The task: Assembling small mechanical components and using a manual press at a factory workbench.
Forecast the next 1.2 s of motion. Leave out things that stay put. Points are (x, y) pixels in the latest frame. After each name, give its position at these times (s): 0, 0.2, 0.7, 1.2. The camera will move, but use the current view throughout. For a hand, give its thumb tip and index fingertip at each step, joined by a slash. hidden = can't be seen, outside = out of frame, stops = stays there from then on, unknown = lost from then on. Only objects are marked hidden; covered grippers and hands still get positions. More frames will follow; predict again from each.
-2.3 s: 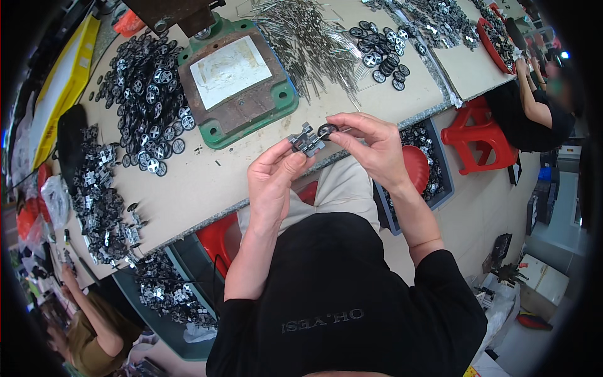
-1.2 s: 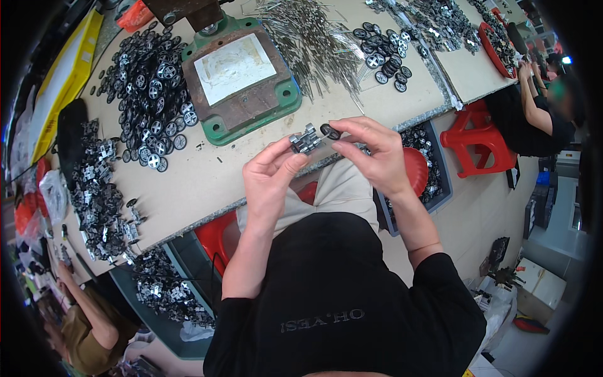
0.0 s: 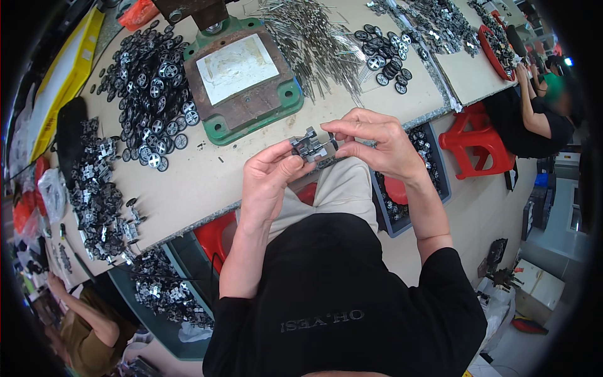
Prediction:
small metal chassis assembly with axle: (314, 147) (322, 150) (315, 145) (226, 61)
black toy wheel with silver hub: (334, 141) (343, 146) (331, 133) (223, 51)
left hand: (299, 160)/(300, 139) (310, 164)/(307, 141) (304, 152)/(305, 133) (232, 66)/(223, 58)
right hand: (340, 150)/(326, 125) (338, 145)/(328, 127) (330, 147)/(326, 135) (320, 113)/(315, 99)

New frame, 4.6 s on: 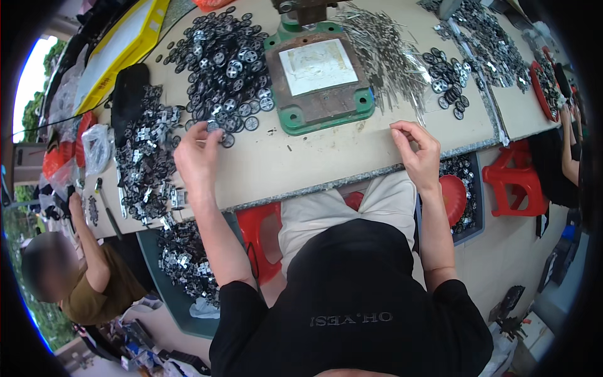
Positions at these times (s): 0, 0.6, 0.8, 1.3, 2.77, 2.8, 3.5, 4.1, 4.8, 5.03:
small metal chassis assembly with axle: (215, 133) (201, 141) (197, 143) (185, 150) stops
black toy wheel with silver hub: (213, 126) (198, 134) (193, 137) (181, 143) stops
black toy wheel with silver hub: hidden hidden (217, 146) (314, 141) (352, 146) (351, 146) (352, 151) (353, 149) (362, 153) (362, 154)
thin steel axle rod: hidden (416, 125) (404, 124) (377, 130) hidden hidden hidden hidden (377, 142) (378, 145)
small grey metal chassis piece: hidden hidden hidden hidden hidden hidden (455, 54) (430, 80) (397, 125) (399, 133)
left hand: (213, 130)/(199, 122) (214, 135)/(210, 127) (219, 136)/(211, 129) (294, 138)/(311, 121) (339, 144)/(350, 130) (339, 144)/(349, 130) (340, 148)/(351, 134) (344, 149)/(351, 133) (356, 153)/(359, 138) (354, 153)/(360, 140)
right hand: (397, 131)/(395, 126) (424, 124)/(427, 123) (414, 128)/(417, 127) (385, 128)/(381, 119) (470, 77)/(472, 71) (472, 75)/(474, 69) (454, 59)/(452, 49) (438, 80)/(431, 68) (401, 129)/(394, 114) (400, 134)/(398, 116)

